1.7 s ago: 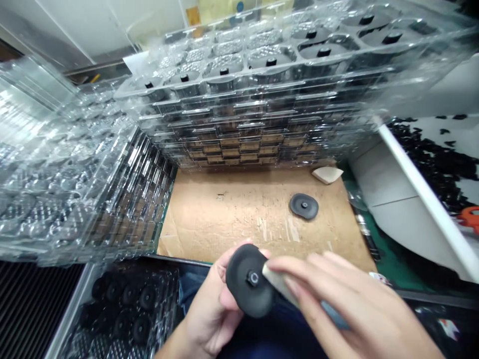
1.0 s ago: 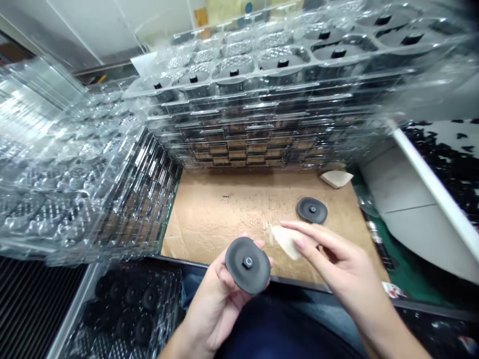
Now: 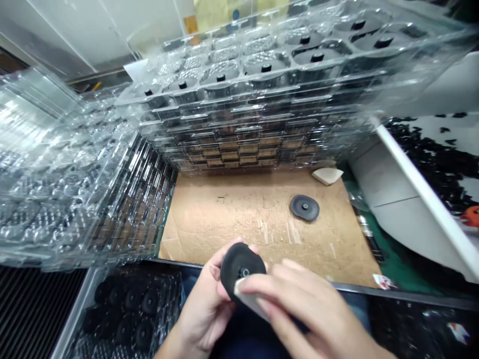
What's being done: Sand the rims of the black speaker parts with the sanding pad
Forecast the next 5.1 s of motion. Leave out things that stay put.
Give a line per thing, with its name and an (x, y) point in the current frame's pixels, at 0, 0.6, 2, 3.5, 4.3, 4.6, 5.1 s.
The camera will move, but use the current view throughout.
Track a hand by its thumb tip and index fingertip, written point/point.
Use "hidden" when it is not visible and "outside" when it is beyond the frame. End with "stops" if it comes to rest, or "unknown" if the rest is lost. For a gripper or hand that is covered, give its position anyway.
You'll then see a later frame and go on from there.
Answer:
black oval speaker part: (243, 272) (241, 266) (231, 251) (241, 318) (242, 271) (245, 274) (244, 281)
cream triangular sanding pad: (253, 299) (234, 285) (276, 279) hidden (257, 231) stops
left hand: (245, 280)/(243, 241) (249, 283)/(253, 255) (216, 252)/(223, 230) (254, 274)/(263, 262) (249, 297)/(201, 235) (252, 298)/(206, 238) (256, 312)/(227, 232)
right hand: (267, 289)/(241, 283) (257, 285)/(228, 283) (267, 264)/(253, 264) (245, 281)/(217, 280) (268, 245)/(258, 242) (275, 265)/(267, 257) (253, 297)/(248, 276)

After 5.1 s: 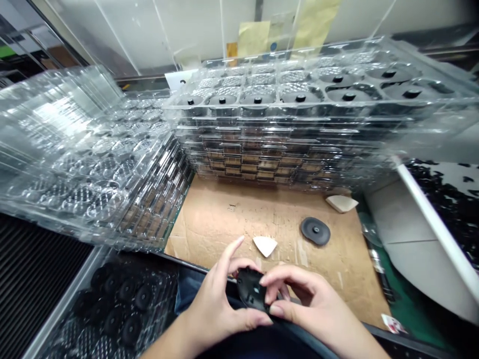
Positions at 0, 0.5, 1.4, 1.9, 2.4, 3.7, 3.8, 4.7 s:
black oval speaker part: (253, 290) (262, 306) (228, 290) (93, 203) (100, 197) stops
cream triangular sanding pad: (265, 245) (265, 245) (265, 245) (265, 245) (265, 245) (265, 245) (265, 245) (246, 233)
black oval speaker part: hidden hidden hidden hidden hidden (301, 282) (281, 271) (221, 217)
left hand: (265, 321)/(242, 239) (271, 341)/(254, 247) (213, 286)/(216, 304) (72, 204)/(72, 198) (216, 249)/(227, 233) unknown
right hand: (265, 304)/(259, 284) (278, 320)/(269, 300) unknown

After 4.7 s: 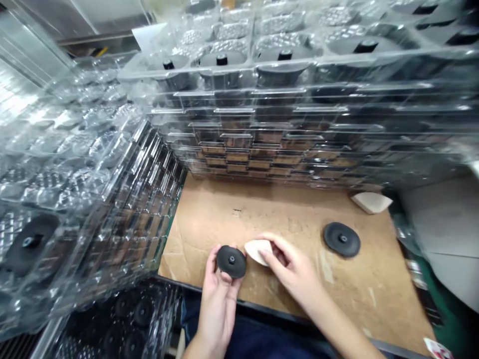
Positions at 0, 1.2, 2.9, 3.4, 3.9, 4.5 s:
cream triangular sanding pad: (259, 251) (248, 251) outside (292, 294) (278, 320) (324, 354)
black oval speaker part: (231, 261) (246, 276) hidden outside outside hidden
left hand: (225, 268)/(218, 249) (234, 276)/(229, 251) unknown
right hand: (263, 249)/(256, 245) (258, 258)/(245, 250) unknown

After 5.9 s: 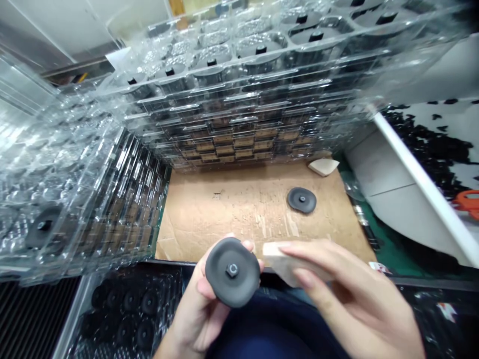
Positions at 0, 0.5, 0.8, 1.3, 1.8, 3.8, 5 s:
cream triangular sanding pad: (288, 263) (257, 283) (251, 336) (295, 267) (229, 307) (297, 269) (258, 237)
black oval speaker part: (233, 271) (229, 270) (219, 268) (235, 264) (225, 281) (250, 273) (265, 313)
left hand: (209, 281)/(231, 239) (210, 274)/(231, 240) (202, 275)/(221, 237) (223, 279)/(230, 235) (223, 291)/(230, 247) (249, 301)/(240, 240) (263, 285)/(280, 274)
right hand: (288, 267)/(269, 250) (272, 276)/(249, 262) (264, 313)/(245, 309) (285, 272)/(267, 249) (252, 298)/(224, 290) (284, 282)/(264, 254) (275, 249)/(251, 245)

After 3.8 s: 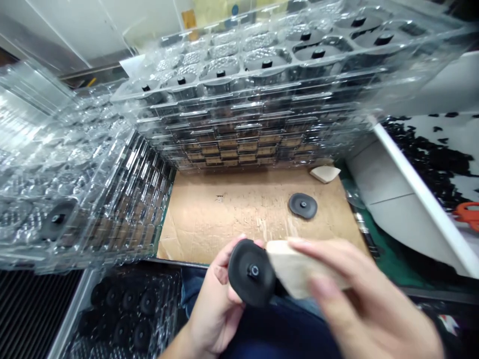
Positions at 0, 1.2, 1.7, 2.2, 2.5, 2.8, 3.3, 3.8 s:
cream triangular sanding pad: (298, 268) (261, 238) (286, 264) (249, 259) (263, 268) (233, 260) (261, 293) (278, 263)
black oval speaker part: (252, 272) (266, 312) (264, 302) (249, 278) (229, 256) (240, 279) (240, 264) (242, 260)
left hand: (251, 297)/(244, 241) (264, 285)/(281, 275) (272, 292)/(278, 270) (242, 291)/(252, 249) (213, 262)/(221, 234) (234, 262)/(234, 235) (232, 279)/(236, 238) (230, 268)/(235, 238)
right hand: (285, 281)/(267, 253) (277, 250)/(254, 245) (292, 261)/(275, 240) (271, 262)/(242, 268) (271, 256)/(263, 254) (263, 263)/(244, 243) (266, 284)/(245, 279) (280, 256)/(270, 249)

